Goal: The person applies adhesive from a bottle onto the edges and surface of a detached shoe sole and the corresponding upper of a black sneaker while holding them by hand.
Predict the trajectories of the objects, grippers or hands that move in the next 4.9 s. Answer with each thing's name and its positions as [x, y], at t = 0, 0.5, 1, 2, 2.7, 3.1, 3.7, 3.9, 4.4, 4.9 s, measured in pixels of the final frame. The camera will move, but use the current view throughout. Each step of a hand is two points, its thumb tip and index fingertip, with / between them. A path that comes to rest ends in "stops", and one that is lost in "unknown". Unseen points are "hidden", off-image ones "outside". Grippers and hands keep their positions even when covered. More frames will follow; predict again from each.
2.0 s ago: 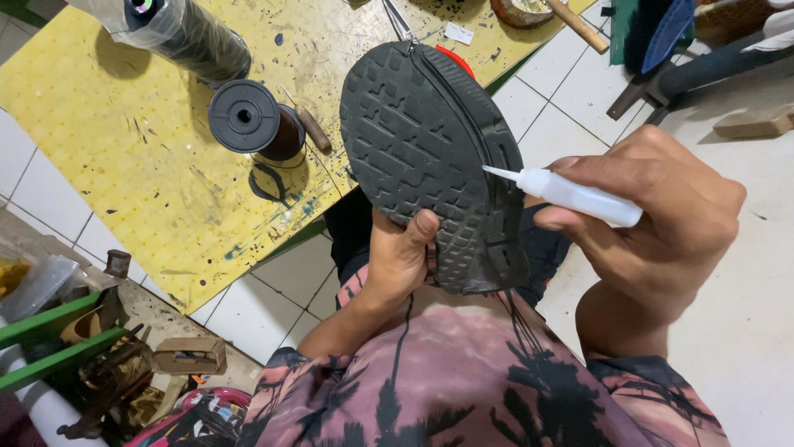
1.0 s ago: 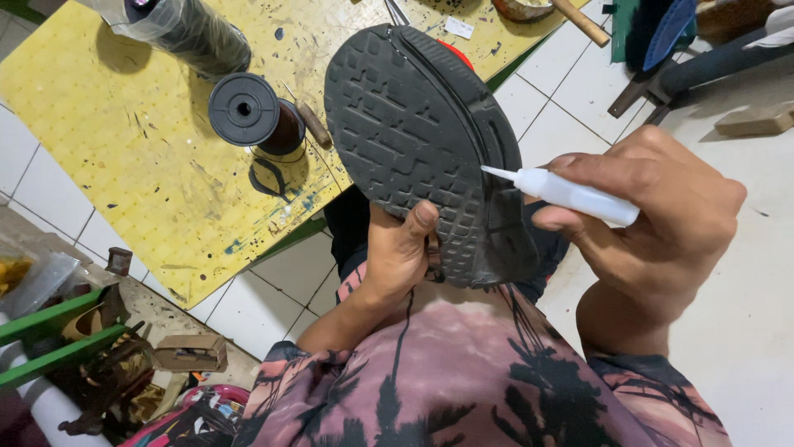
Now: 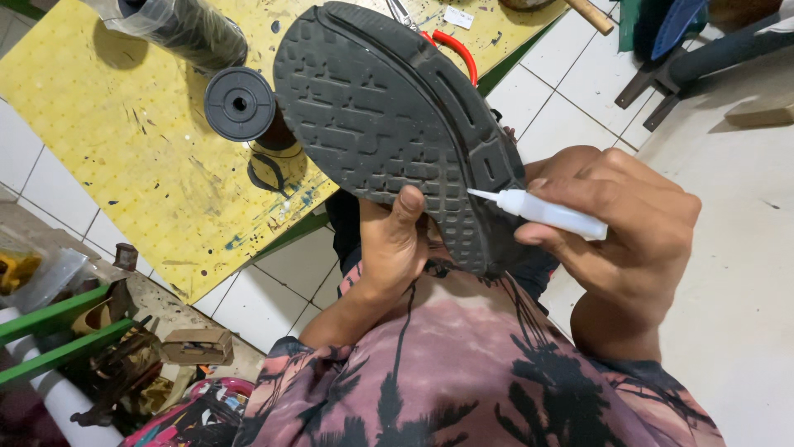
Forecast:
black sneaker: [403, 134] [394, 130] [387, 124] [361, 107] [350, 106] [370, 109] [387, 107] [417, 119] [480, 163] [487, 168]
small white glue bottle: [551, 214] [550, 219] [546, 220] [540, 243] [547, 251] [593, 222] [582, 207] [637, 191] [694, 174] [667, 172]
left hand: [413, 192]/[390, 144] [406, 187]/[374, 140] [393, 179]/[388, 185] [335, 155]/[346, 121] [315, 154]/[343, 115] [326, 156]/[359, 115] [434, 185]/[384, 129] [444, 206]/[414, 160] [471, 251]/[440, 178] [477, 255]/[446, 190]
right hand: [512, 231]/[533, 187] [513, 237]/[533, 195] [506, 241]/[529, 198] [512, 262]/[524, 221] [521, 268]/[534, 230] [585, 248]/[579, 205] [593, 225]/[572, 191] [637, 211]/[621, 170] [680, 185]/[689, 141] [638, 173]/[661, 131]

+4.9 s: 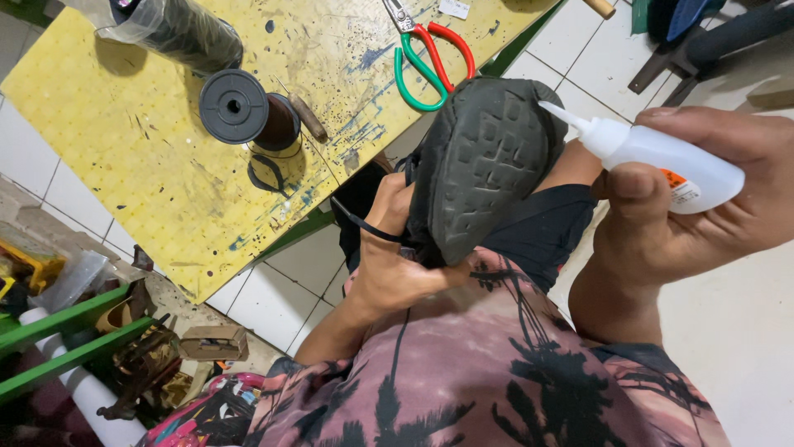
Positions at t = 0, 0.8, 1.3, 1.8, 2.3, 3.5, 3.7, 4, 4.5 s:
black sneaker: [481, 164] [483, 165] [477, 168] [467, 164] [446, 153] [442, 155] [442, 157] [439, 159] [432, 153]
small white glue bottle: [664, 165] [657, 167] [642, 170] [638, 171] [639, 171] [590, 130] [589, 137] [579, 131] [569, 118]
left hand: [473, 254]/[439, 187] [475, 250]/[448, 190] [486, 249]/[437, 185] [481, 245]/[446, 207] [475, 240]/[426, 187] [452, 265]/[433, 213] [450, 266]/[430, 191] [447, 262]/[428, 184] [444, 251]/[422, 178]
right hand: [630, 168]/[659, 121] [627, 153]/[652, 131] [619, 150]/[642, 137] [611, 155]/[632, 140] [617, 157]/[624, 147] [562, 132]/[560, 88] [541, 133]/[536, 105] [527, 112]/[528, 98] [527, 113]/[535, 81]

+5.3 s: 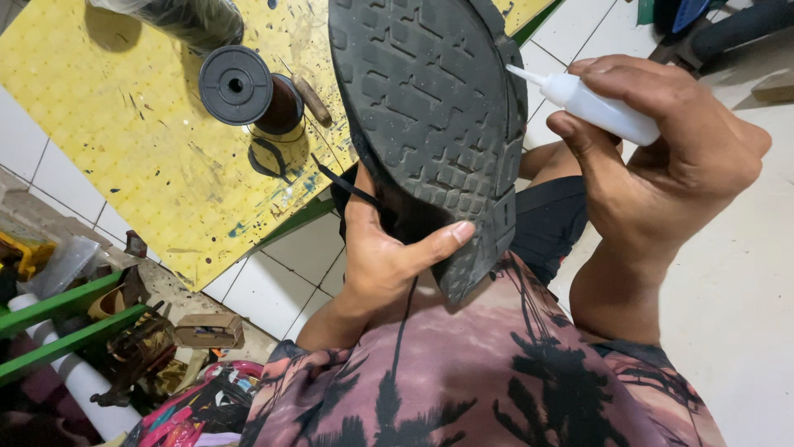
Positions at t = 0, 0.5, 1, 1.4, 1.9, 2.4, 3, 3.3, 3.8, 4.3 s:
black sneaker: [434, 130] [430, 126] [430, 127] [417, 123] [406, 124] [437, 142] [441, 149] [437, 144] [448, 141] [445, 141]
small white glue bottle: [598, 108] [590, 113] [585, 113] [569, 133] [565, 143] [605, 113] [581, 145] [595, 148] [595, 146] [573, 133]
left hand: [469, 221]/[413, 138] [472, 219]/[413, 137] [474, 213]/[413, 140] [467, 207]/[396, 128] [460, 206]/[390, 133] [452, 234]/[415, 156] [455, 236]/[433, 171] [461, 238]/[427, 169] [463, 236]/[434, 167] [465, 239]/[441, 171]
right hand: [537, 101]/[591, 79] [535, 107]/[585, 84] [533, 112]/[578, 83] [526, 129]/[561, 104] [520, 147]/[558, 113] [567, 126]/[602, 69] [530, 143]/[549, 89] [530, 151]/[548, 95] [537, 149]/[559, 114] [538, 138]/[550, 104]

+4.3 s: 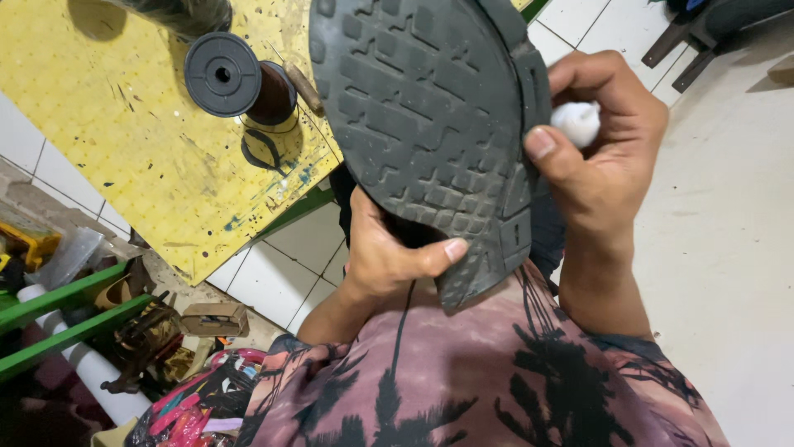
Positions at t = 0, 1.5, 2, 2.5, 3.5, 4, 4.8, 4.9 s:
black sneaker: [438, 134] [425, 110] [451, 115] [447, 114] [333, 151] [320, 145] [315, 159] [320, 157]
small white glue bottle: [574, 124] [536, 180] [540, 175] [536, 161] [401, 178] [387, 163] [401, 183] [408, 179]
left hand: [460, 237]/[435, 165] [471, 184]/[317, 93] [470, 193]/[345, 112] [468, 187]/[352, 99] [371, 193]/[260, 102] [358, 183]/[306, 146] [329, 217]/[340, 195] [317, 228]/[342, 197]
right hand: [537, 130]/[551, 93] [482, 170]/[522, 170] [503, 172]/[523, 166] [499, 154]/[522, 170] [380, 169]/[406, 178] [361, 156]/[394, 181] [375, 181]/[400, 183] [383, 196]/[407, 172]

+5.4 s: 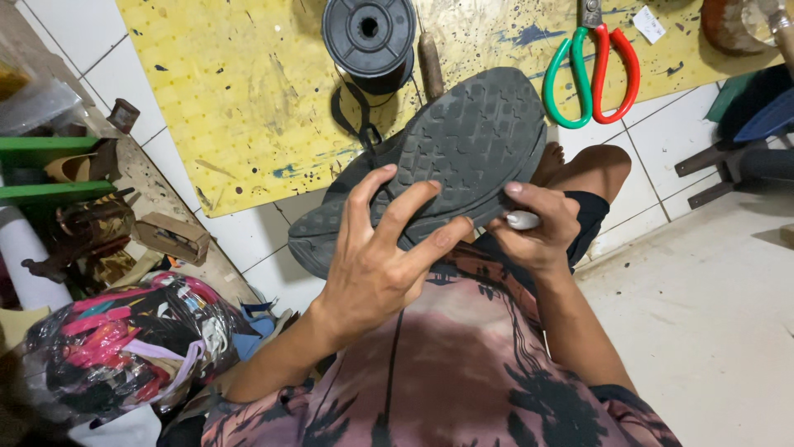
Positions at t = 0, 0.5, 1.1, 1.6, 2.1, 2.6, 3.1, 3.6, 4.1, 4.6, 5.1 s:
black sneaker: [440, 164] [454, 188] [470, 211] [502, 199] [558, 201] [575, 200] [582, 207] [596, 181] [532, 163] [510, 152] [500, 148]
small white glue bottle: [521, 220] hidden hidden [589, 278] [612, 282] [615, 277] [675, 272] [717, 260] [698, 244] [673, 260] [664, 256]
left hand: [411, 237]/[464, 224] [457, 260]/[485, 256] [487, 294]/[520, 281] [485, 280]/[530, 271] [507, 283]/[539, 254] [522, 272]/[542, 236] [513, 265]/[512, 174] [510, 232]/[505, 141] [517, 252]/[434, 138] [512, 270]/[420, 184] [510, 273]/[418, 205]
right hand: [488, 212]/[513, 193] [516, 225]/[526, 237] [540, 250]/[557, 266] [541, 274]/[564, 247] [567, 269]/[614, 246] [582, 256]/[609, 236] [626, 257]/[668, 242] [682, 253]/[705, 229] [691, 252]/[722, 241] [624, 253]/[673, 234] [615, 247]/[661, 229]

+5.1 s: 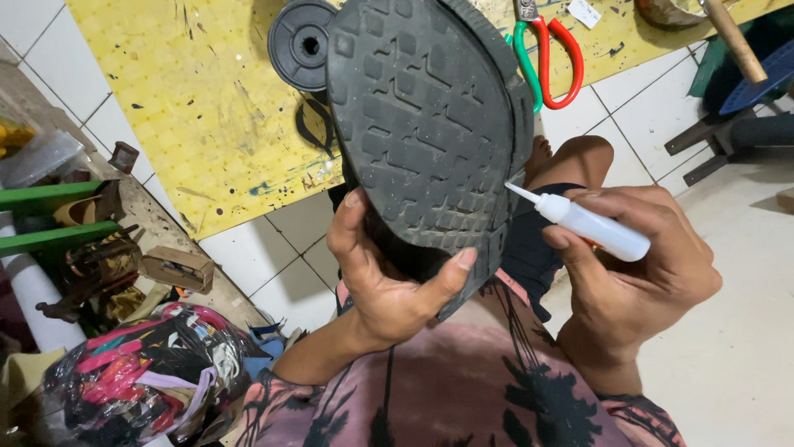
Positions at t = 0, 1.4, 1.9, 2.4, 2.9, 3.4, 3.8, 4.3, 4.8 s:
black sneaker: [432, 143] [411, 137] [407, 138] [399, 135] [395, 135] [383, 136] [396, 154] [475, 194] [482, 197]
small white glue bottle: [592, 226] [595, 234] [578, 235] [569, 237] [558, 241] [542, 256] [595, 259] [637, 285] [635, 281]
left hand: [462, 260]/[359, 203] [460, 256]/[353, 222] [462, 251]/[360, 239] [459, 250]/[363, 239] [458, 248]/[360, 234] [451, 245]/[333, 216] [429, 245]/[308, 175] [421, 223]/[408, 129] [429, 218]/[430, 132]
right hand: [545, 223]/[588, 200] [546, 229]/[589, 200] [532, 227]/[575, 202] [526, 227]/[568, 204] [519, 228]/[557, 211] [508, 246]/[541, 225] [542, 260]/[584, 232] [602, 292]/[634, 252] [593, 286]/[640, 249]

